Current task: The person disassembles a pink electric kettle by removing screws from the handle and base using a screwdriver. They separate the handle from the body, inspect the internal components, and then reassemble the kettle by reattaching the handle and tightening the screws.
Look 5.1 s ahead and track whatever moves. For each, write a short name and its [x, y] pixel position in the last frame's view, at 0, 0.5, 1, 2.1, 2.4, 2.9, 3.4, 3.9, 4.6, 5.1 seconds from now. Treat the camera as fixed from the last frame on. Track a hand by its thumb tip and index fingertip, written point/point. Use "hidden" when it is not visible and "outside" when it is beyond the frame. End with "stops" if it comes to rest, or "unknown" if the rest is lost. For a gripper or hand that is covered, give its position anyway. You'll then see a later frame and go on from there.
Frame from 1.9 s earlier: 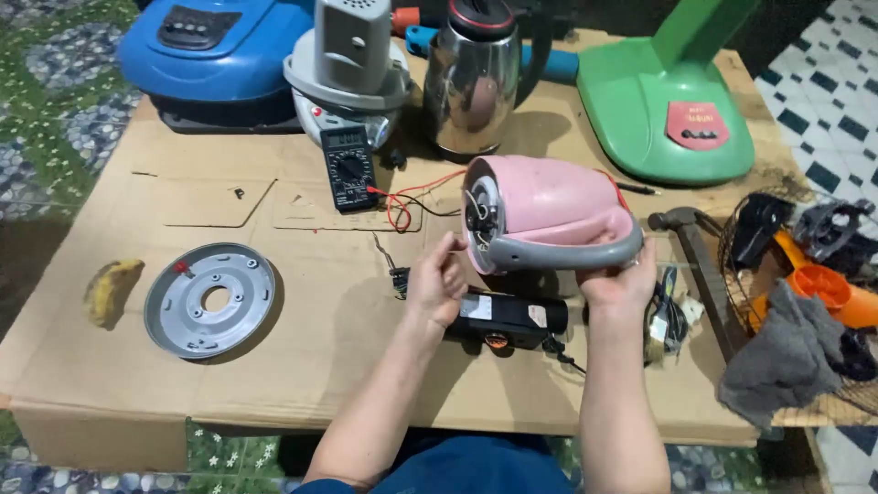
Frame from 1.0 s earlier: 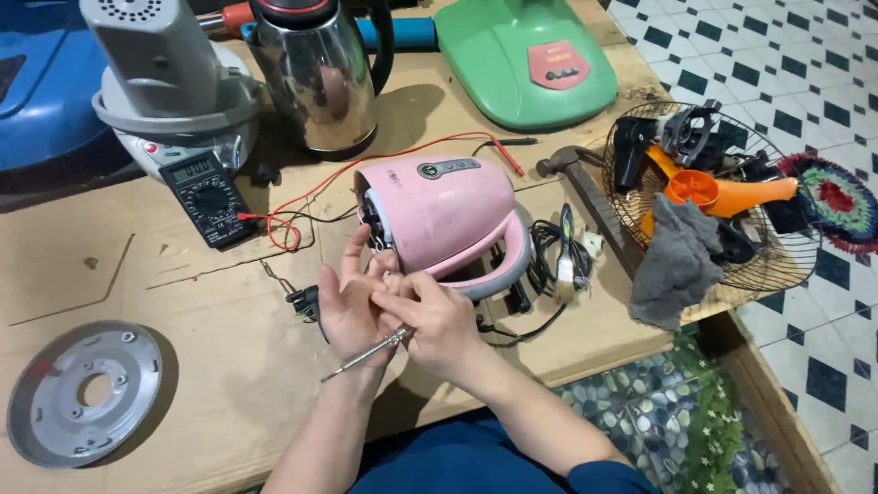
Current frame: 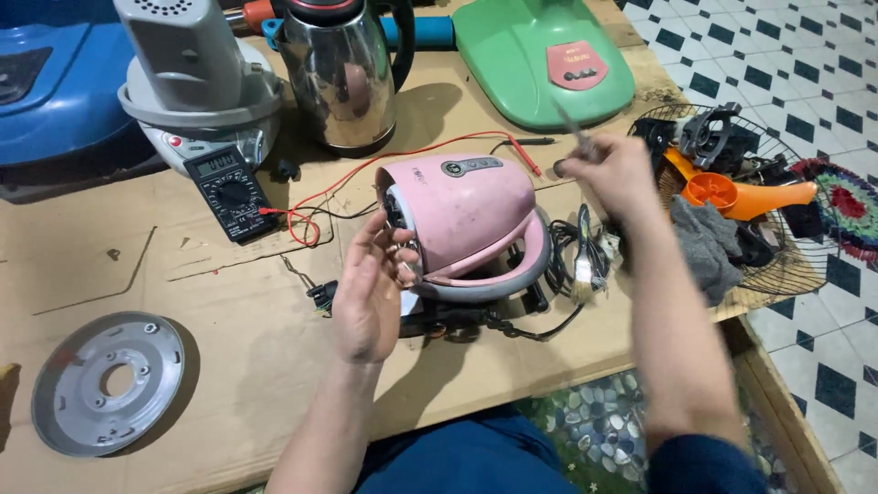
pink electric kettle with grey handle: [460, 222] [457, 218] [461, 212] [458, 215] [457, 217] [458, 217] [460, 221] [439, 188] [367, 180] [352, 180]
slim clear-handled screwdriver: [579, 137] [578, 144] [583, 121] [568, 127] [577, 145] [576, 152] [564, 154] [544, 156] [473, 121] [471, 204]
left hand: [366, 257]/[378, 214] [420, 251]/[411, 214] [405, 250]/[396, 218] [416, 261]/[408, 227] [418, 260]/[408, 229] [420, 263]/[408, 230] [428, 309]/[410, 240] [410, 275]/[373, 188] [327, 220]/[291, 203] [413, 239]/[370, 239]
right hand: [559, 170]/[570, 162] [574, 174]/[578, 162] [581, 137]/[584, 137] [571, 143]/[575, 135] [589, 153]/[590, 148] [593, 161]/[594, 155] [579, 218]/[575, 209] [531, 180]/[522, 166] [445, 146]/[434, 117] [449, 221]/[449, 207]

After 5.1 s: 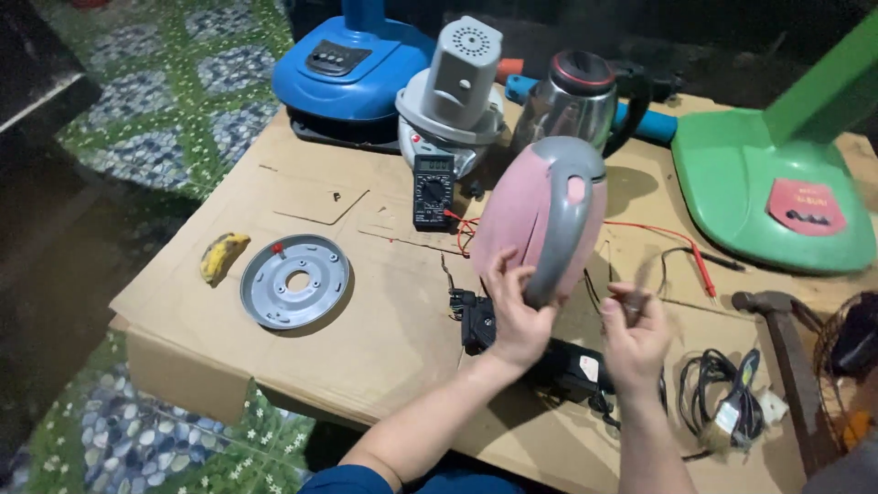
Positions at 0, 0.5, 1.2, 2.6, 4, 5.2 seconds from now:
pink electric kettle with grey handle: [539, 222] [558, 254] [560, 236] [560, 232] [560, 237] [533, 252]
slim clear-handled screwdriver: [638, 291] [621, 329] [679, 250] [714, 258] [625, 166] [562, 353]
left hand: [567, 294]/[532, 276] [579, 344]/[572, 303] [620, 308]/[614, 271] [603, 296]/[600, 261] [575, 197]/[568, 177] [480, 253]/[487, 227]
right hand: [608, 296]/[614, 284] [582, 325]/[604, 339] [641, 266]/[674, 240] [654, 276]/[680, 256] [590, 193]/[594, 171] [568, 363]/[564, 347]

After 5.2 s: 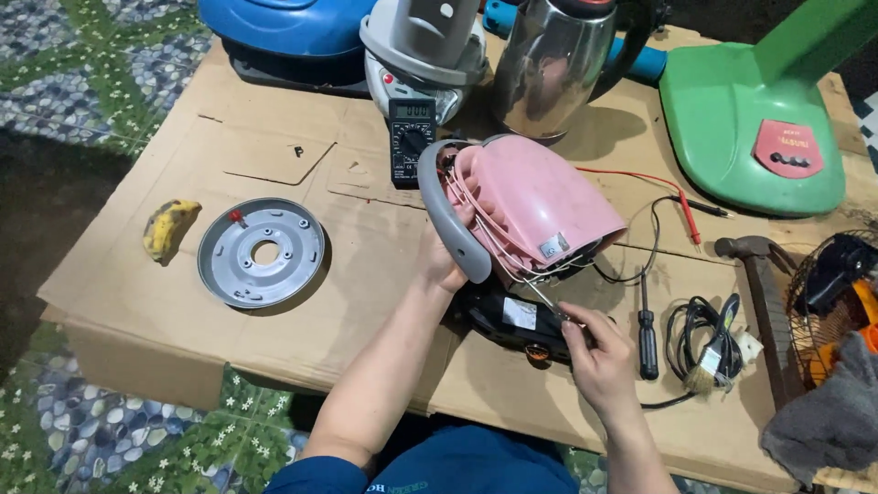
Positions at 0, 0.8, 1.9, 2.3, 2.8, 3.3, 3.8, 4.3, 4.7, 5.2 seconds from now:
pink electric kettle with grey handle: [528, 209] [530, 222] [585, 250] [601, 241] [586, 252] [586, 249] [587, 246] [597, 250] stops
slim clear-handled screwdriver: [560, 313] [576, 318] [552, 306] [581, 304] [552, 328] [548, 327] [550, 329] [560, 332] [561, 335] [553, 335]
left hand: [472, 212]/[477, 182] [507, 258]/[490, 221] [539, 303]/[534, 283] [561, 298]/[558, 271] [508, 227]/[499, 196] [507, 238]/[505, 199] [514, 242]/[517, 208] [537, 248]/[528, 213] [518, 243]/[503, 219] [493, 243]/[511, 202]
right hand: [567, 323]/[562, 307] [587, 331]/[584, 314] [549, 313]/[554, 289] [573, 302]/[576, 282] [568, 323]/[554, 303] [567, 325]/[551, 303] [571, 329]/[551, 305] [574, 333]/[559, 310] stops

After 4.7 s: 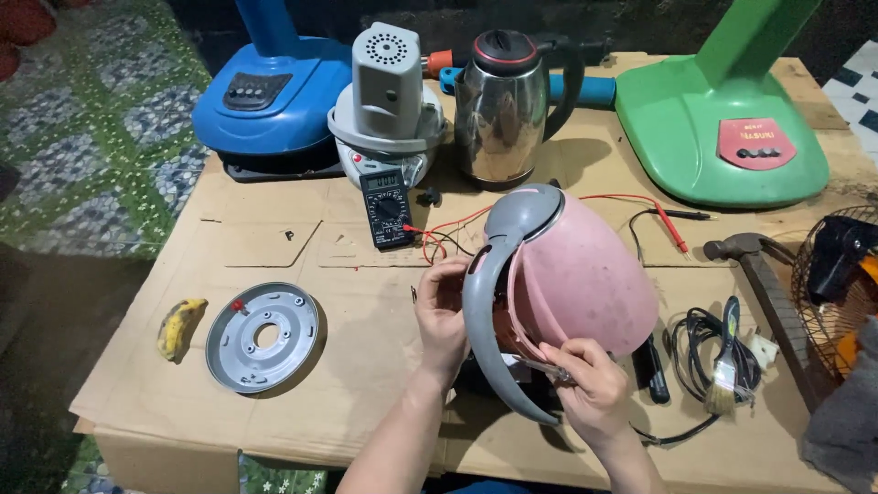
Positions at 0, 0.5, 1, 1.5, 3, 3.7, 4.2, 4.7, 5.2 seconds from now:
pink electric kettle with grey handle: [565, 281] [562, 282] [570, 279] [532, 278] [528, 274] [524, 274] [534, 275] [523, 261] [519, 264]
slim clear-handled screwdriver: [551, 370] [544, 372] [547, 363] [519, 364] [621, 396] [663, 374] [635, 431] [592, 395] [592, 389]
left hand: [484, 290]/[464, 270] [459, 293]/[467, 254] [481, 276]/[500, 251] [451, 289]/[435, 249] [455, 344]/[456, 313] [458, 362]/[445, 349] [445, 373]/[434, 345] [449, 316]/[422, 295] [428, 301]/[434, 288]
right hand: [573, 370]/[545, 347] [571, 371]/[540, 348] [561, 356]/[544, 340] [553, 351]/[519, 339] [612, 401]/[617, 375] [636, 388]/[629, 387] [601, 444]/[592, 436] [561, 407]/[561, 415] [560, 402]/[564, 404]

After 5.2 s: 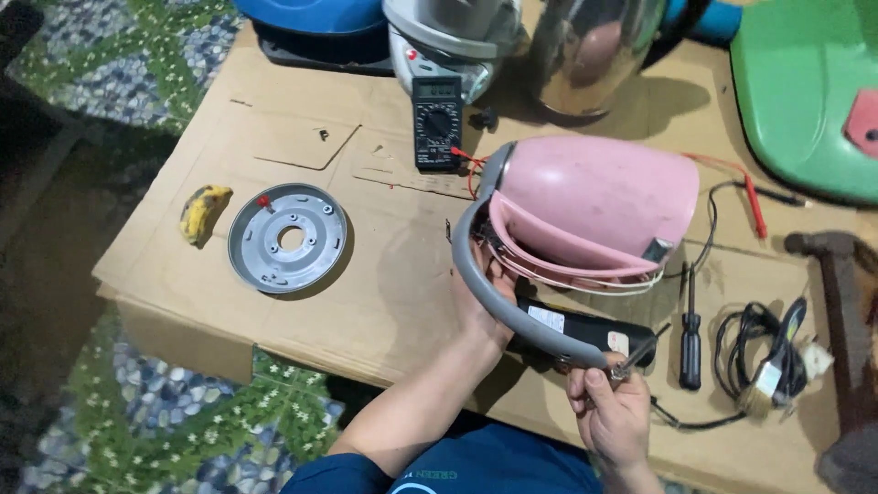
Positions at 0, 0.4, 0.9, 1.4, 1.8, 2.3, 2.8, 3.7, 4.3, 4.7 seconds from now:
pink electric kettle with grey handle: [583, 217] [586, 216] [586, 211] [584, 218] [570, 222] [589, 228] [594, 233] [610, 246] [622, 230] [632, 229]
slim clear-handled screwdriver: [630, 364] [641, 365] [651, 346] [658, 270] [636, 305] [558, 339] [626, 360] [577, 362] [563, 301] [566, 290]
left hand: [473, 237]/[480, 225] [488, 237]/[478, 235] [493, 240]/[472, 226] [459, 235]/[459, 217] [451, 240]/[455, 224] [489, 296]/[481, 272] [514, 314]/[492, 286] [504, 323]/[492, 292] [509, 283]/[493, 261] [508, 275]/[506, 254]
right hand: [591, 369]/[594, 372] [605, 365]/[609, 370] [619, 357]/[618, 347] [635, 259]/[633, 255] [623, 313]/[648, 266] [581, 370]/[573, 347] [650, 380]/[643, 334] [590, 354]/[574, 345] [583, 316]/[584, 307] [585, 309]/[589, 299]

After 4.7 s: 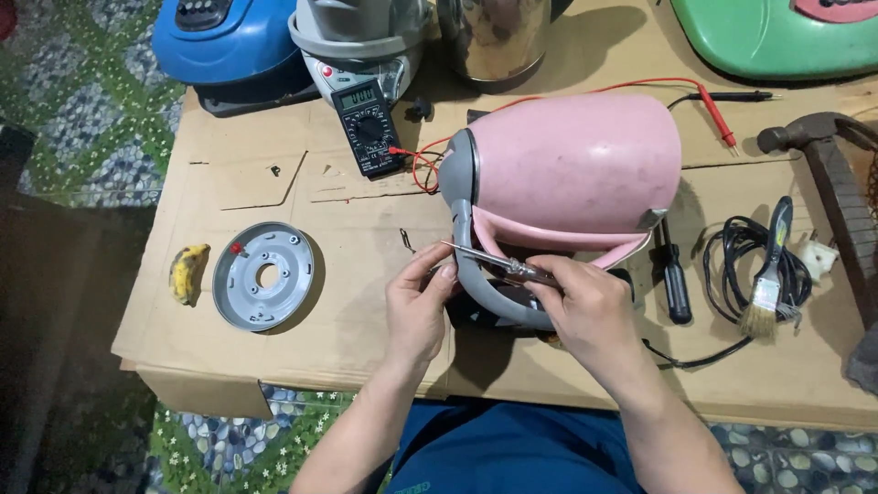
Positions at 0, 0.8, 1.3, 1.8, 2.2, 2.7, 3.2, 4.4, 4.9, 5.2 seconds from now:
pink electric kettle with grey handle: [562, 185] [573, 187] [575, 185] [606, 186] [620, 165] [538, 163] [532, 173] [541, 133] [525, 149] [526, 164]
slim clear-handled screwdriver: [508, 265] [510, 275] [507, 260] [564, 255] [645, 230] [644, 197] [651, 273] [629, 225] [598, 266] [598, 266]
left hand: [454, 264]/[450, 243] [469, 290]/[458, 240] [476, 262]/[456, 234] [505, 251]/[499, 226] [577, 169]/[609, 159] [563, 203]/[586, 165] [564, 187]/[590, 164] [588, 49]/outside [569, 141]/[609, 110] [588, 181]/[623, 150]
right hand: [531, 278]/[532, 268] [533, 288]/[530, 276] [527, 281]/[523, 266] [564, 279]/[565, 256] [627, 244]/[631, 227] [620, 214]/[630, 205] [615, 262]/[657, 237] [650, 257]/[665, 259] [667, 171]/[667, 161] [683, 180]/[679, 169]

